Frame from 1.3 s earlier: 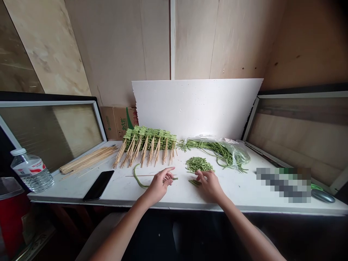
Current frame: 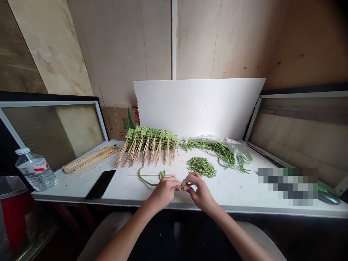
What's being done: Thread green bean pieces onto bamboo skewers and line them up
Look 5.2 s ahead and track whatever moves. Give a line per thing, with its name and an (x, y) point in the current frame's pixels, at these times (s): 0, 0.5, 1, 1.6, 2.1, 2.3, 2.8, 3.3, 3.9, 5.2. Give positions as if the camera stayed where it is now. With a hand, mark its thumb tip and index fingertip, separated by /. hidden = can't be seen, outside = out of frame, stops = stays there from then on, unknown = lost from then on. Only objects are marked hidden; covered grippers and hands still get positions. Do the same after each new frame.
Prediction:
long green bean: (155, 185) (155, 186) (153, 180) (156, 183) (160, 184) (161, 183) (163, 183) (153, 177) (159, 181) (154, 180)
left hand: (175, 187)/(184, 192) (175, 190)/(184, 196) (171, 178)/(177, 179) (174, 183)/(183, 171) (178, 182)/(183, 182) (180, 183)/(184, 184) (178, 187)/(184, 194) (171, 178)/(176, 182) (174, 180)/(182, 174) (176, 184)/(180, 191)
right hand: (186, 186)/(182, 187) (185, 188)/(183, 190) (199, 172)/(200, 173) (190, 180)/(189, 176) (185, 182)/(184, 181) (184, 182)/(183, 184) (188, 187)/(184, 189) (198, 174)/(199, 176) (196, 172)/(194, 175) (185, 184)/(183, 187)

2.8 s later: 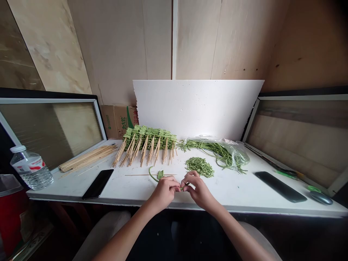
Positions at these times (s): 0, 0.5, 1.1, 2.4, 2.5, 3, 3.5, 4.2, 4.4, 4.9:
long green bean: (161, 183) (151, 177) (157, 181) (152, 180) (155, 174) (161, 173) (157, 174) (163, 182) (162, 179) (165, 177)
short green bean piece: hidden hidden hidden hidden hidden (185, 187) (197, 179) hidden hidden hidden
left hand: (176, 187)/(182, 194) (169, 178)/(173, 182) (172, 180)/(180, 174) (174, 183)/(178, 191) (173, 184)/(178, 192) (173, 186)/(178, 195) (163, 178)/(176, 174) (176, 184)/(181, 178) (175, 182)/(179, 184) (174, 184)/(179, 193)
right hand: (186, 186)/(182, 188) (196, 173)/(197, 176) (194, 171)/(192, 175) (183, 183)/(181, 187) (183, 184)/(181, 187) (186, 182)/(185, 187) (191, 177)/(194, 179) (183, 179)/(182, 180) (183, 181)/(183, 181) (183, 184)/(182, 189)

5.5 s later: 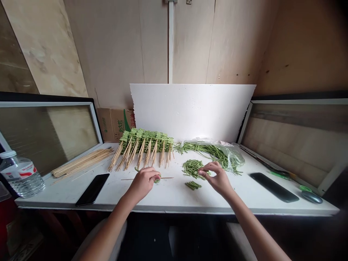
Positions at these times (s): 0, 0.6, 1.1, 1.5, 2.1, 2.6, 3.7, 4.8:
long green bean: (146, 174) (158, 177) (165, 184) (168, 185) (165, 183) (156, 177) (170, 184) (169, 188)
short green bean piece: hidden hidden hidden hidden (183, 190) (194, 180) hidden hidden
left hand: (157, 176)/(163, 181) (163, 179)/(173, 175) (172, 186)/(179, 179) (169, 186)/(177, 189) (166, 187)/(176, 194) (163, 177)/(168, 179) (170, 185)/(176, 185) (169, 188)/(176, 198)
right hand: (196, 171)/(196, 173) (196, 171)/(193, 179) (178, 185)/(177, 185) (177, 187)/(177, 188) (180, 186)/(181, 190) (190, 177)/(190, 179) (178, 185)/(177, 185) (180, 187)/(180, 192)

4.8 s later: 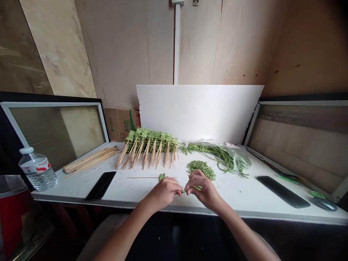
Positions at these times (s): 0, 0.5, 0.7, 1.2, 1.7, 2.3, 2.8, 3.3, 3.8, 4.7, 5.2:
long green bean: (174, 188) (158, 174) (160, 175) (177, 183) (178, 187) (177, 193) (166, 181) (172, 178) (177, 182) (178, 194) (161, 175)
short green bean piece: (188, 191) (201, 179) (199, 182) hidden hidden hidden hidden hidden hidden hidden hidden
short green bean piece: hidden hidden hidden hidden hidden (186, 194) (198, 180) hidden hidden hidden hidden
short green bean piece: hidden hidden hidden hidden hidden hidden hidden hidden hidden (185, 195) (201, 177)
left hand: (174, 188)/(181, 198) (159, 173)/(166, 177) (162, 174)/(168, 178) (174, 184)/(184, 179) (177, 187)/(181, 189) (175, 193)/(182, 200) (173, 180)/(174, 186) (172, 182)/(179, 175) (179, 186)/(182, 178) (178, 192)/(182, 201) (166, 172)/(167, 176)
right hand: (185, 187)/(185, 192) (198, 176)/(197, 177) (195, 180)/(196, 182) (185, 183)/(184, 179) (181, 188)/(181, 187) (187, 188)/(187, 193) (194, 177)/(196, 179) (194, 175)/(193, 178) (184, 184)/(182, 182) (184, 190)/(181, 196) (197, 175)/(198, 176)

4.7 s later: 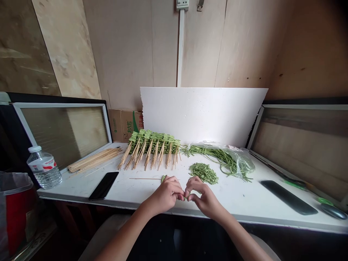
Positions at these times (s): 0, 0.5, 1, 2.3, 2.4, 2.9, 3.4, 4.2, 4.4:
long green bean: (181, 196) (164, 176) (173, 181) hidden hidden hidden hidden hidden hidden
bamboo skewer with bean pieces: (154, 179) (154, 179) (154, 179) (167, 167) (171, 168) (173, 170) stops
short green bean piece: (188, 197) (204, 180) hidden hidden hidden hidden hidden hidden hidden
left hand: (181, 194)/(185, 204) (169, 174)/(169, 178) (178, 180)/(177, 183) (150, 170)/(153, 172) (153, 169)/(156, 172) (156, 171)/(159, 174) stops
right hand: (187, 193)/(184, 199) (200, 178)/(201, 179) (185, 187)/(183, 186) (206, 170)/(202, 169) stops

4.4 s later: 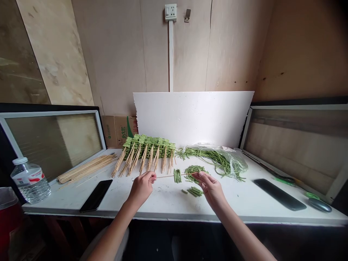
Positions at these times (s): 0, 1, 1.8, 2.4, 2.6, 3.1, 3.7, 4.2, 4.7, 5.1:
short green bean piece: (195, 176) (194, 176) (195, 178) (189, 180) (188, 179) (182, 175) stops
left hand: (151, 178)/(155, 181) (148, 180)/(157, 181) (152, 180)/(159, 181) (154, 183)/(162, 183) (155, 181)/(162, 182) stops
right hand: (200, 172)/(197, 172) (199, 173)/(197, 173) (198, 175)/(196, 175) (191, 180)/(190, 180) (190, 180)/(188, 180) (186, 190)/(184, 192) (204, 171)/(200, 171) (202, 171)/(199, 171) stops

